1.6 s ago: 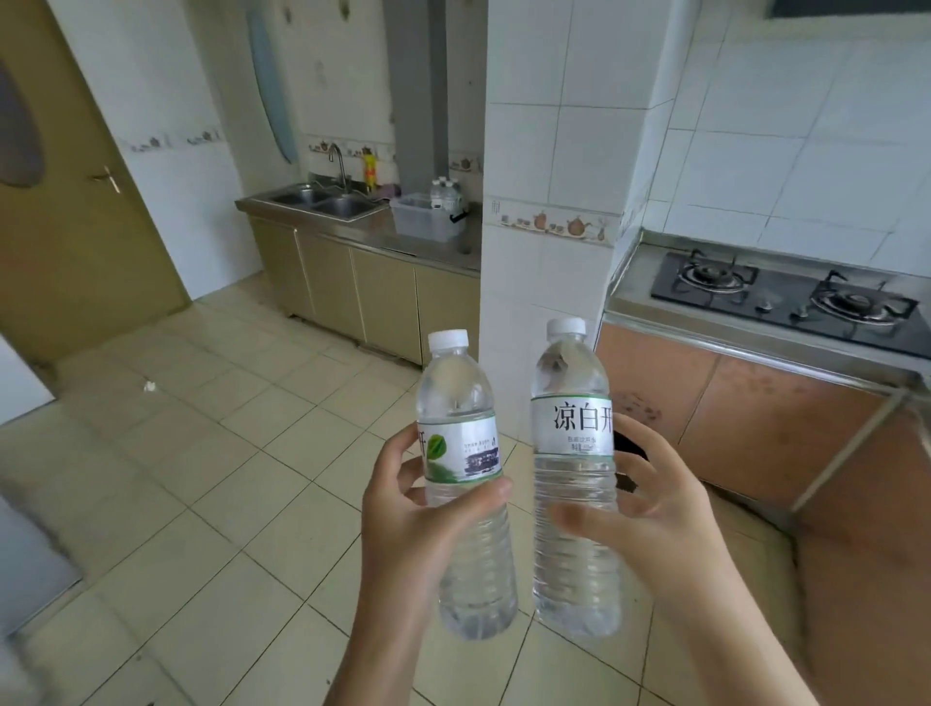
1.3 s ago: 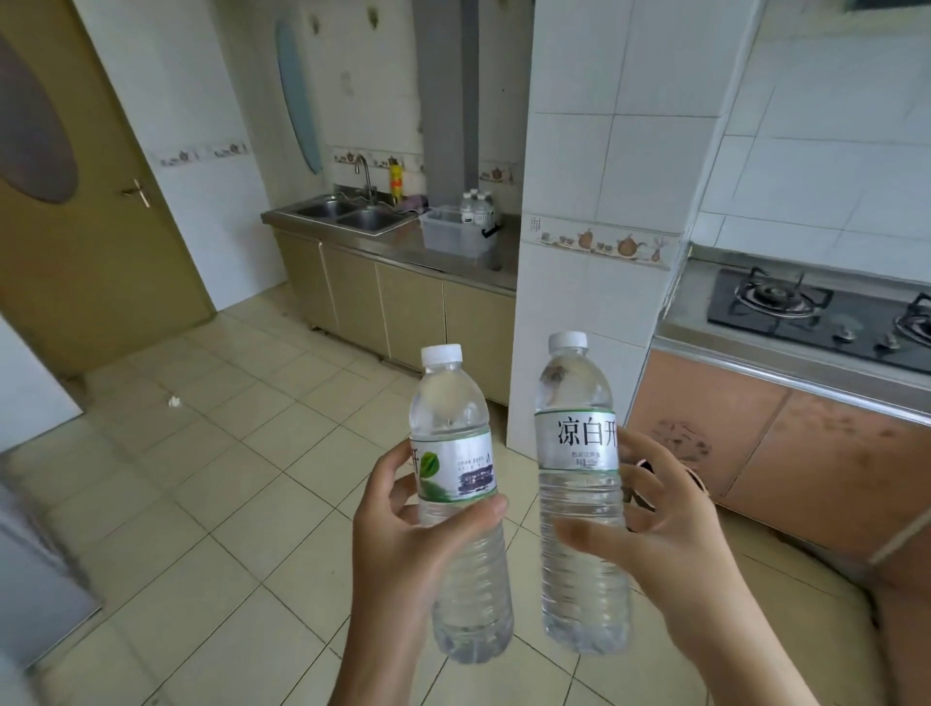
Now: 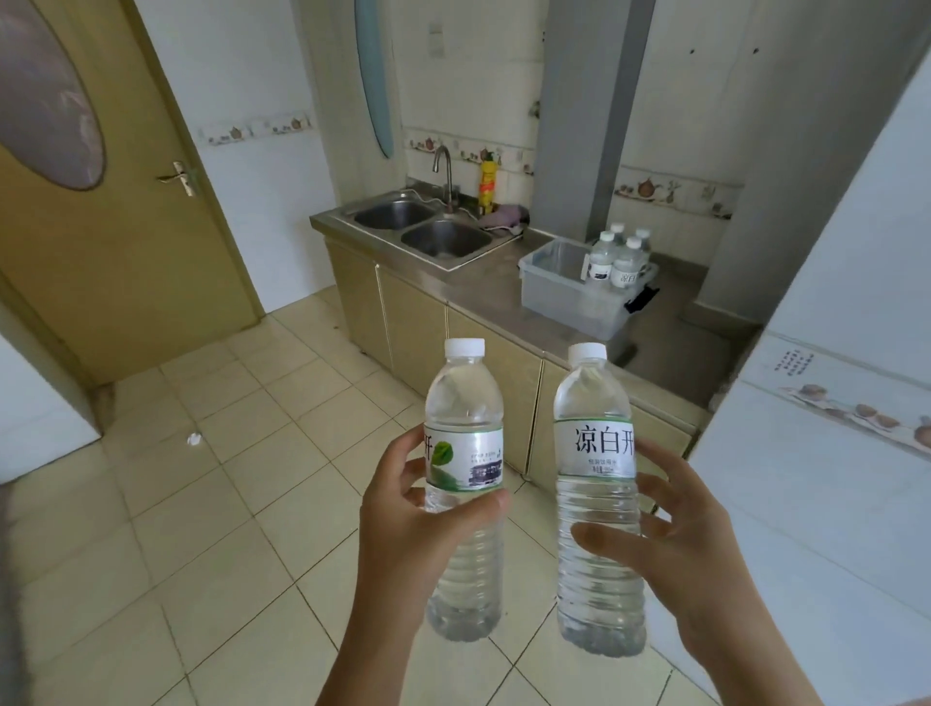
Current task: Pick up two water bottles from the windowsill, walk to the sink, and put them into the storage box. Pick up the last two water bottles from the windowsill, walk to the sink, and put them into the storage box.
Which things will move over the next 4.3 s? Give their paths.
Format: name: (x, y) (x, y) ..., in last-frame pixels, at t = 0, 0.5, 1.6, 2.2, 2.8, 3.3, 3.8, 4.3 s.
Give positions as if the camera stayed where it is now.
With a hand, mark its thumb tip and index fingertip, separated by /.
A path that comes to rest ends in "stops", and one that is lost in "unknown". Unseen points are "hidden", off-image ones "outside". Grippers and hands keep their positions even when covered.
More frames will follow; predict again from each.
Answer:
clear water bottle with white cap: (465, 491) (486, 342) (565, 224) (572, 258) (571, 265) (564, 257) (564, 257) hidden
clear water bottle with white cap: (598, 501) (562, 323) (585, 204) (586, 244) (583, 243) (583, 246) (583, 246) hidden
left hand: (506, 506)/(439, 425) (508, 317)/(477, 284) (568, 214)/(562, 188) (575, 243)/(568, 228) (572, 251)/(568, 234) (585, 211)/(590, 199) (613, 273)/(643, 266) (586, 409)/(639, 416)
right hand: (577, 547)/(621, 440) (542, 339)/(576, 285) (570, 205)/(598, 183) (575, 239)/(596, 222) (581, 232)/(601, 219) (597, 223)/(612, 206) (614, 274)/(653, 286) (555, 412)/(605, 463)

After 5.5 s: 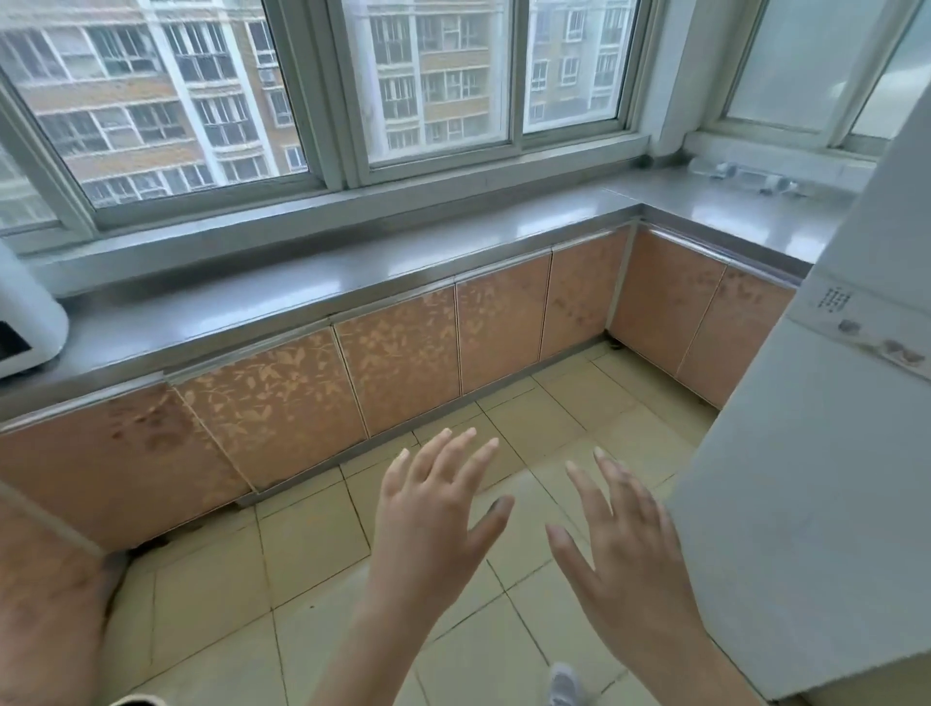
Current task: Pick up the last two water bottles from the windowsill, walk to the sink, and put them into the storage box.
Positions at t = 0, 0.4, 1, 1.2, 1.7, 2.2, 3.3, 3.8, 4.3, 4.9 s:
left hand: (511, 496)/(497, 442) (557, 321)/(545, 293) (574, 211)/(573, 195) (591, 198)/(591, 187) (646, 166)/(644, 158) (677, 159)/(675, 154) (714, 165)/(715, 154) (709, 176)/(716, 163) (716, 177)/(703, 175) (722, 166)/(715, 167)
right hand: (562, 526)/(568, 456) (598, 322)/(595, 296) (597, 212)/(610, 202) (610, 202)/(624, 192) (667, 173)/(677, 168) (702, 158)/(711, 159) (740, 172)/(749, 163) (747, 185)/(745, 173) (749, 184)/(738, 174) (746, 184)/(768, 189)

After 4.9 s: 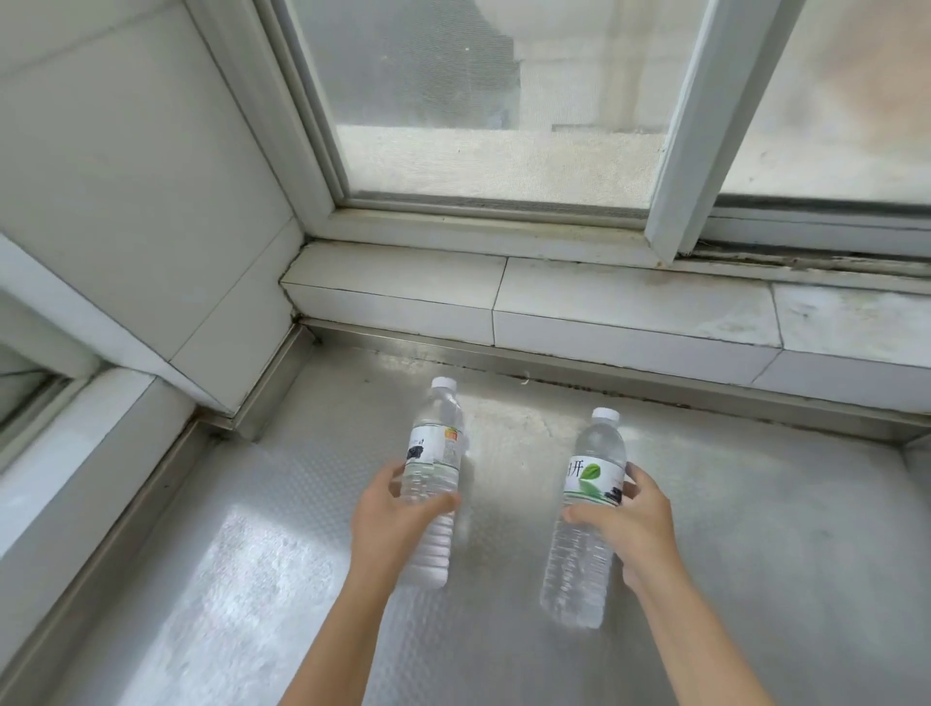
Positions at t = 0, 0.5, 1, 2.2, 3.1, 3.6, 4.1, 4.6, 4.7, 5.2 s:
clear water bottle with white cap: (432, 483) (345, 699) hidden hidden hidden hidden hidden hidden hidden hidden
clear water bottle with white cap: (588, 517) outside hidden hidden hidden hidden hidden hidden hidden hidden
left hand: (456, 505)/(428, 469) outside/(346, 612) unknown
right hand: (563, 523)/(611, 468) outside/(643, 601) unknown

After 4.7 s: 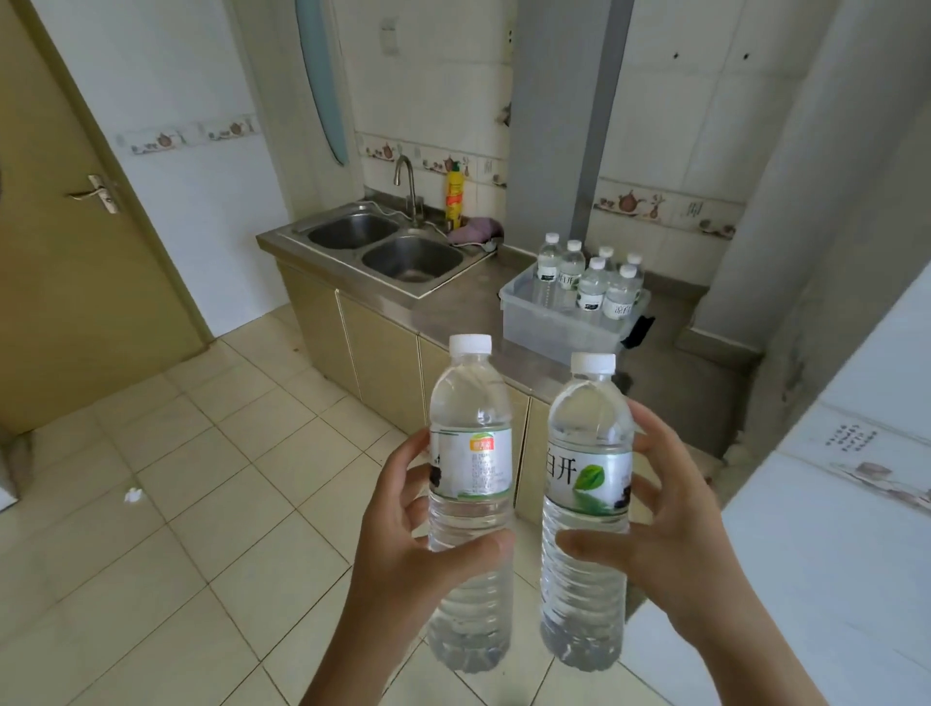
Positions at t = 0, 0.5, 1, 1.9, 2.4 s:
clear water bottle with white cap: (470, 504) (499, 306) (515, 246) (544, 251) (543, 272)
clear water bottle with white cap: (586, 512) (553, 307) (550, 256) (562, 259) (561, 274)
left hand: (511, 554)/(444, 431) (523, 333)/(485, 273) (527, 267)/(512, 223) (552, 263)/(543, 240) (550, 284)/(543, 259)
right hand: (558, 558)/(606, 408) (540, 336)/(565, 252) (536, 278)/(567, 217) (548, 258)/(581, 243) (551, 274)/(575, 260)

